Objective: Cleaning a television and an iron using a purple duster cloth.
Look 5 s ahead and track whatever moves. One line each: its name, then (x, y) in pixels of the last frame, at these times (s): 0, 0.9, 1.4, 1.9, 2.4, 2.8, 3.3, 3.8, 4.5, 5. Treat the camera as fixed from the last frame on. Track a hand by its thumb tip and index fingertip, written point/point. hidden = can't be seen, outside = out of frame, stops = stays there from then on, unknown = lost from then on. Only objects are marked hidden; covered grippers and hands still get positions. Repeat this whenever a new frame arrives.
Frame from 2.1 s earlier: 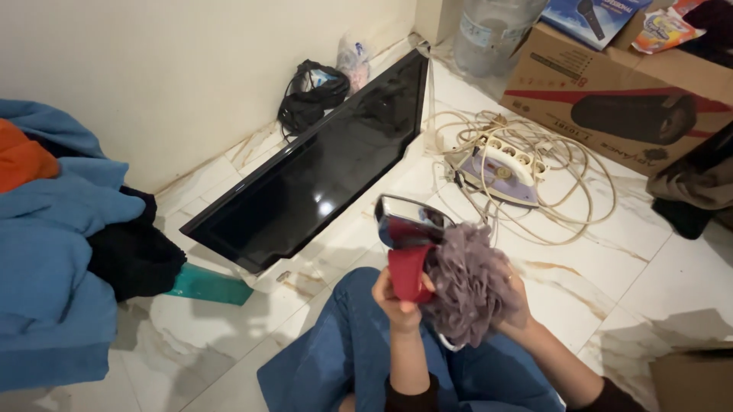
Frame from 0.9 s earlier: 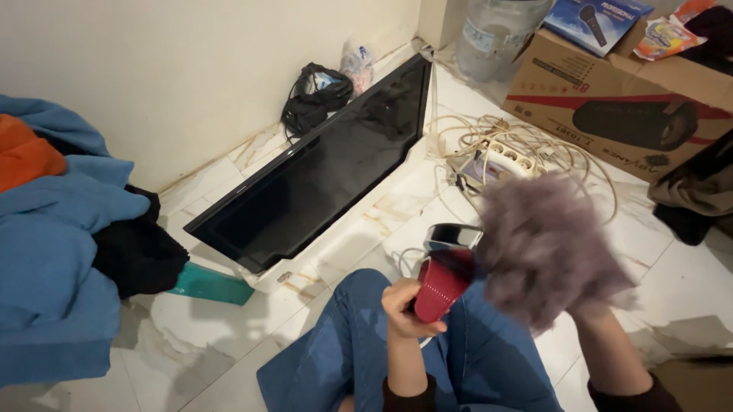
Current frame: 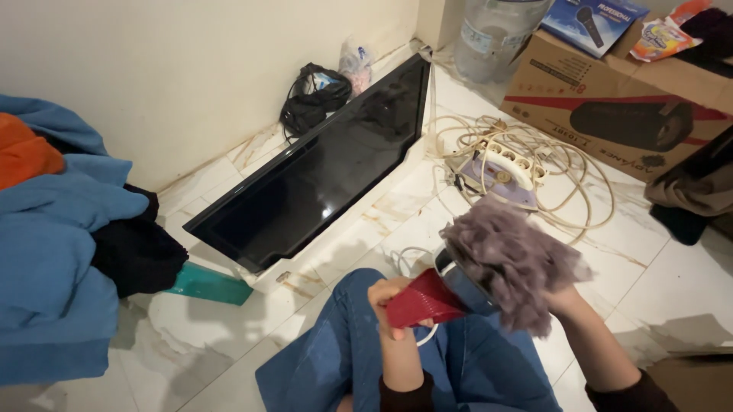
red iron: (444, 291) (449, 293) (445, 260) (421, 239) (422, 240) (425, 239) (430, 239) (427, 275) (431, 272) (464, 276)
purple duster cloth: (512, 261) (515, 261) (522, 261) (483, 265) (492, 263) (473, 287) (482, 276) (495, 262) (563, 238) (534, 241)
left hand: (397, 340)/(412, 312) (397, 332)/(413, 299) (442, 296)/(436, 273) (442, 272)/(427, 260) (445, 273)/(427, 266) (450, 274)/(432, 267) (451, 277)/(435, 267) (411, 330)/(404, 287) (404, 327)/(397, 282) (436, 323)/(443, 293)
right hand: (510, 275)/(512, 241) (515, 264)/(506, 218) (500, 280)/(506, 237) (486, 286)/(488, 257) (491, 281)/(492, 252) (473, 295)/(478, 261) (504, 263)/(492, 245) (496, 268)/(496, 244) (567, 195)/(545, 193) (521, 239)/(490, 221)

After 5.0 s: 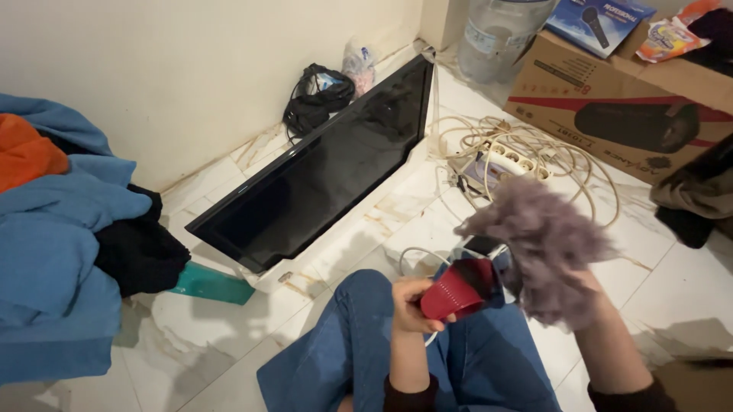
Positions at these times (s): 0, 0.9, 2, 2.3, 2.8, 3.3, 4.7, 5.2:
red iron: (467, 282) (462, 274) (464, 273) (465, 272) (475, 281) (448, 253) (438, 243) (431, 243)
purple duster cloth: (538, 246) (550, 241) (561, 248) (533, 266) (582, 246) (517, 268) (496, 286) (491, 284)
left hand: (438, 330)/(446, 299) (441, 314)/(444, 287) (451, 314)/(451, 290) (444, 325)/(445, 297) (474, 323)/(470, 293) (470, 300)/(451, 285) (455, 290)/(439, 277) (453, 286)/(435, 273)
right hand: (525, 244)/(493, 225) (555, 234)/(513, 211) (528, 250)/(517, 227) (528, 255)/(517, 240) (542, 258)/(522, 228) (543, 259)/(534, 221) (486, 292)/(491, 261) (478, 299)/(491, 259)

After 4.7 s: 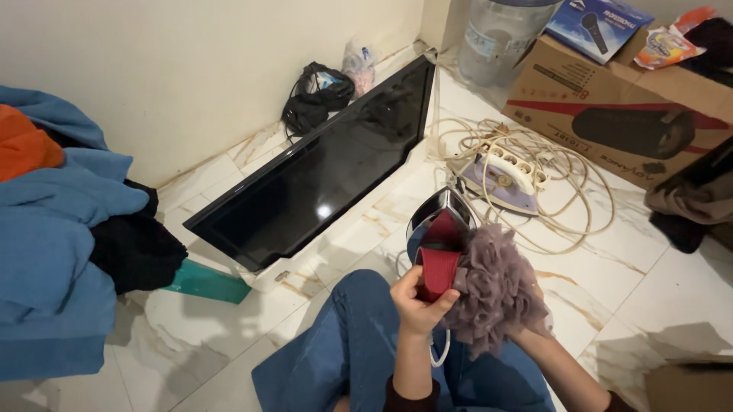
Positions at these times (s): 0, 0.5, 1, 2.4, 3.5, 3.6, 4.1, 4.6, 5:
red iron: (440, 245) (433, 244) (430, 243) (475, 281) (481, 290) (476, 288) (473, 292) (481, 311) (475, 317)
purple duster cloth: (495, 288) (490, 287) (482, 286) (583, 212) (536, 263) (551, 260) (528, 264) (522, 263) (551, 282)
left hand: (457, 292)/(439, 279) (454, 289)/(436, 274) (452, 284)/(435, 273) (470, 332)/(455, 298) (451, 327)/(451, 304) (447, 325)/(449, 302) (434, 327)/(442, 301) (434, 339)/(446, 316) (428, 340)/(440, 318)
right hand: (485, 295)/(490, 263) (477, 301)/(490, 262) (475, 292)/(482, 258) (526, 253)/(531, 233) (491, 262)/(476, 243) (495, 262)/(477, 236) (506, 244)/(478, 234) (510, 251)/(488, 239) (532, 272)/(502, 260)

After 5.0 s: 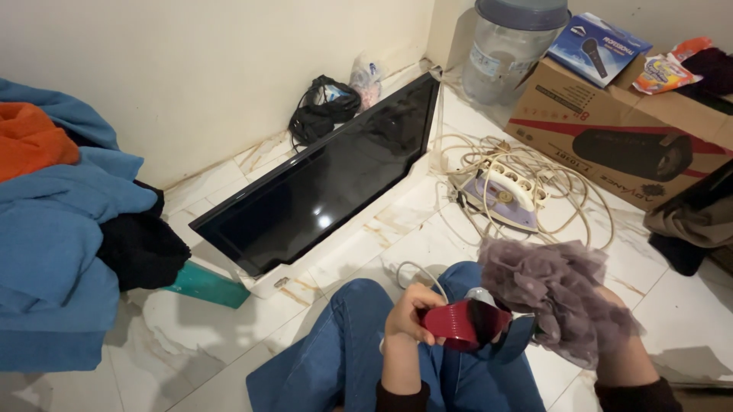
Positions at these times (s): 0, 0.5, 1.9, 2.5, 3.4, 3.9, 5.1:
red iron: (479, 325) (476, 342) (424, 296) (409, 287) (401, 283) (398, 284) (405, 275)
purple duster cloth: (553, 295) (538, 303) (532, 276) (532, 300) (506, 328) (503, 332) (525, 300)
left hand: (432, 346)/(444, 326) (425, 356)/(445, 332) (353, 310)/(390, 315) (327, 326)/(355, 331) (337, 288)/(355, 290) (341, 285)/(362, 291) (343, 285)/(365, 293)
right hand: (535, 284)/(506, 271) (541, 308)/(518, 282) (506, 250)/(489, 230) (514, 262)/(490, 247) (482, 308)/(483, 275) (475, 322)/(477, 280) (460, 217)/(444, 176)

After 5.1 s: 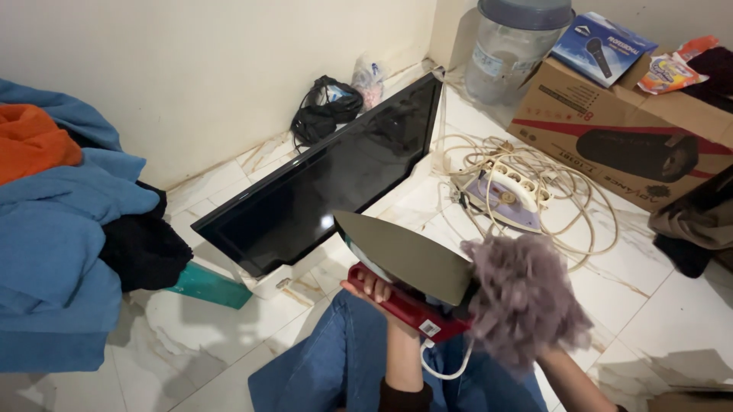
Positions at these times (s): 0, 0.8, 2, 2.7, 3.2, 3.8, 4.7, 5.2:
red iron: (405, 275) (405, 277) (405, 299) (442, 301) (442, 283) (463, 257) (531, 299) (607, 304)
purple duster cloth: (525, 300) (526, 309) (514, 311) (516, 281) (515, 289) (485, 366) (597, 299) (650, 285)
left hand: (344, 284)/(366, 292) (348, 280)/(362, 281) (383, 287)/(410, 277) (383, 320)/(408, 308) (421, 310)/(422, 278) (460, 270)/(465, 265) (443, 273)/(450, 257) (437, 274)/(439, 260)
right hand: (459, 217)/(444, 176) (477, 295)/(469, 258) (487, 295)/(483, 255) (524, 300)/(527, 261) (510, 298)/(515, 265) (479, 354)/(463, 308) (581, 363)/(572, 340) (640, 313)/(630, 294)

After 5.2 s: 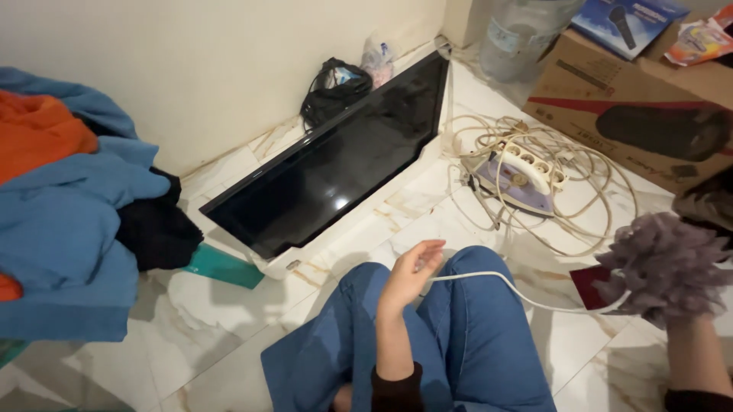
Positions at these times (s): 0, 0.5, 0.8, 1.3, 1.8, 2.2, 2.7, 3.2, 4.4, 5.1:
red iron: (600, 286) (588, 288) (571, 288) (563, 289) (561, 287) (578, 276) stops
purple duster cloth: (664, 268) (658, 270) (632, 271) (616, 268) (610, 269) (612, 258) (574, 225) (510, 223) (463, 230) (339, 164)
black flat-screen television: (339, 164) (339, 164) (339, 164) (339, 164) (339, 164) (339, 164) (350, 164) (356, 156) (349, 148) (326, 134)
left hand: (440, 257)/(443, 244) (463, 317)/(451, 291) (465, 280)/(455, 260) (477, 268)/(468, 248) (473, 260)/(465, 240) (327, 197)/(297, 180) (253, 191)/(237, 194) (276, 193)/(261, 203) (273, 183)/(256, 200) (247, 163)/(233, 186)
right hand: (652, 297)/(642, 277) (670, 249)/(667, 236) (600, 245)/(602, 236) (610, 237)/(604, 232) (634, 251)/(619, 247) (625, 254)/(635, 252) (592, 227)/(576, 221) (519, 220)/(516, 207) (468, 226)/(468, 217) (340, 171)/(353, 152)

